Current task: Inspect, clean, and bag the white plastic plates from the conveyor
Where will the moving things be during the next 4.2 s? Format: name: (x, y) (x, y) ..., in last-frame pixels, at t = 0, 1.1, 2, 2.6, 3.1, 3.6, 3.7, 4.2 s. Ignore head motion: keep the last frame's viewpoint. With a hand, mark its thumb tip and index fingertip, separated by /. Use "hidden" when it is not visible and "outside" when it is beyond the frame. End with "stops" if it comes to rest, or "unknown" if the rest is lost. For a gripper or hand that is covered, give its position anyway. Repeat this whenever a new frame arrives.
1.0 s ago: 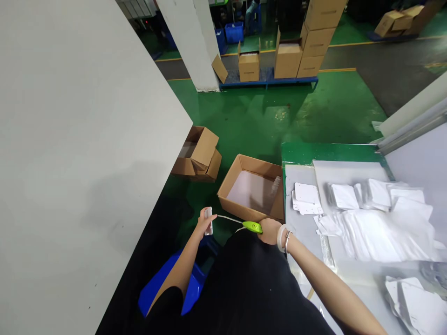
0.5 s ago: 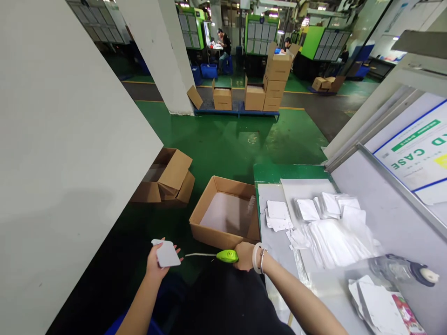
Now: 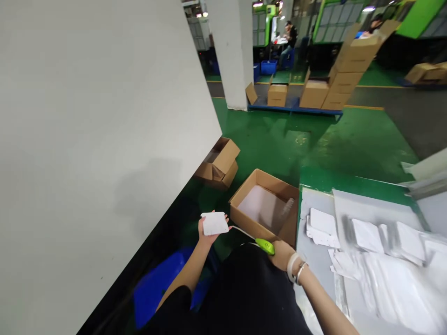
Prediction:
white plastic plate: (214, 223) (226, 232) (226, 225) (224, 220) (230, 214) (357, 252) (420, 296) hidden
green air blow gun: (265, 246) (270, 250) (275, 253) (266, 248) (281, 250) (315, 303) (318, 305) (324, 316)
left hand: (206, 216)/(219, 213) (228, 241)/(231, 221) (229, 233)/(228, 212) (221, 210)/(223, 216) (225, 202)/(227, 208) (348, 232)/(350, 237) (407, 267)/(398, 269) unknown
right hand: (271, 258)/(271, 259) (272, 261)/(274, 264) (280, 266)/(282, 270) (273, 260)/(271, 260) (280, 262)/(281, 265) (302, 301)/(303, 306) (305, 301)/(306, 304) (310, 315)/(316, 328)

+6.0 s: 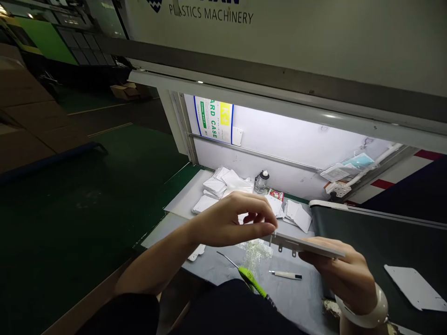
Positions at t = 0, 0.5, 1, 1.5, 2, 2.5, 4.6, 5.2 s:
white plastic plate: (304, 245) (296, 248) (290, 251) (291, 254) (214, 246) (206, 265) hidden (251, 241)
white wiping cloth: (223, 232) (223, 232) (223, 232) (223, 232) (223, 232) (222, 234) (244, 238) (266, 229)
left hand: (275, 230)/(278, 235) (272, 238)/(270, 245) (268, 228)/(265, 239) (275, 234)/(281, 233) (206, 222)/(211, 225) (200, 236)/(205, 234) unknown
right hand: (313, 260)/(299, 259) (307, 262)/(294, 258) (307, 262)/(292, 259) (309, 264)/(293, 262) (236, 254)/(234, 236) (221, 232)/(224, 234) (256, 245)/(251, 241) (273, 240)/(273, 231)

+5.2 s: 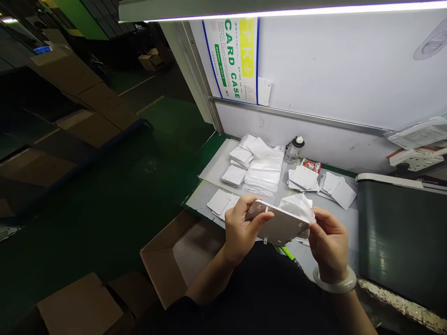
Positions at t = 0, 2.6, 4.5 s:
white plastic plate: (279, 224) (310, 216) (279, 212)
white wiping cloth: (298, 206) (267, 210) (267, 210)
clear plastic bag: hidden (272, 198) (278, 212)
left hand: (272, 214)/(261, 203) (294, 210)/(291, 208) (274, 198)/(270, 198)
right hand: (307, 224)/(308, 212) (313, 221)/(310, 221) (299, 209)/(289, 205)

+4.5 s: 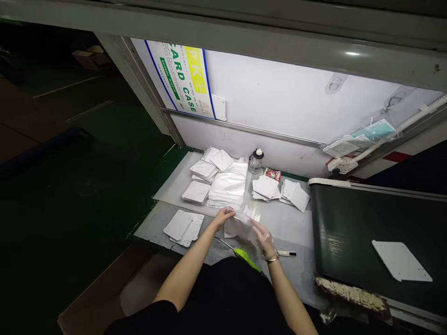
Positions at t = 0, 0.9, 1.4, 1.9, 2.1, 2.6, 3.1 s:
white plastic plate: (242, 228) (249, 239) (245, 215) (212, 200) (193, 190) stops
green air blow gun: (242, 255) (242, 255) (242, 255) (242, 255) (242, 255) (240, 255) (230, 263)
clear plastic bag: (242, 229) (247, 236) (244, 215) (212, 200) (193, 190) stops
white plastic plate: (178, 225) (178, 225) (178, 225) (178, 225) (178, 225) (178, 225) (142, 311)
left hand: (237, 214)/(235, 214) (240, 227)/(238, 227) (251, 234)/(250, 231) (208, 196)/(207, 194) (191, 185)/(190, 185) (191, 221)/(176, 208) (161, 286)/(151, 280)
right hand: (260, 223)/(251, 219) (260, 237)/(268, 239) (251, 222)/(246, 223) (242, 224)/(245, 218) (254, 229)/(256, 225) (246, 261)/(247, 251) (218, 281)/(231, 281)

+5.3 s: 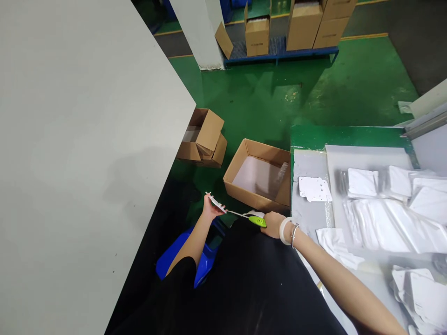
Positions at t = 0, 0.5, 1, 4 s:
green air blow gun: (257, 221) (250, 222) (260, 222) (331, 266)
left hand: (211, 193)/(217, 197) (211, 191)/(220, 195) (226, 197)/(219, 188) unknown
right hand: (262, 229)/(266, 226) (256, 230)/(258, 225) (264, 229)/(267, 227) outside

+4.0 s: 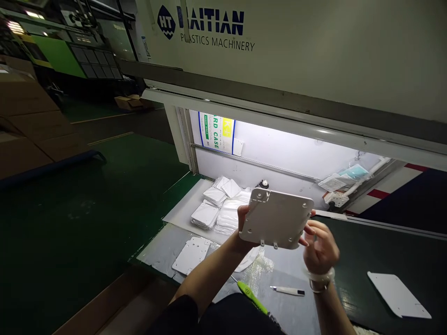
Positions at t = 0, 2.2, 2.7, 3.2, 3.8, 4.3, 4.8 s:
white wiping cloth: (248, 259) hidden (238, 251) (240, 253) (250, 256) (253, 261) (249, 258)
white plastic plate: (277, 219) (255, 249) (252, 263) (252, 265) (255, 268) (246, 265) (247, 262)
left hand: (250, 202)/(299, 204) (252, 244)/(237, 242) (256, 257)/(248, 249) (246, 257)/(236, 243) (254, 251)/(243, 254) (245, 245)/(236, 247) (248, 245)/(236, 247)
right hand: (305, 235)/(302, 228) (251, 234)/(251, 240) (266, 247)/(263, 244) (265, 250)/(261, 249) (272, 256)/(267, 255) (271, 265)/(267, 266) (270, 266)/(266, 265)

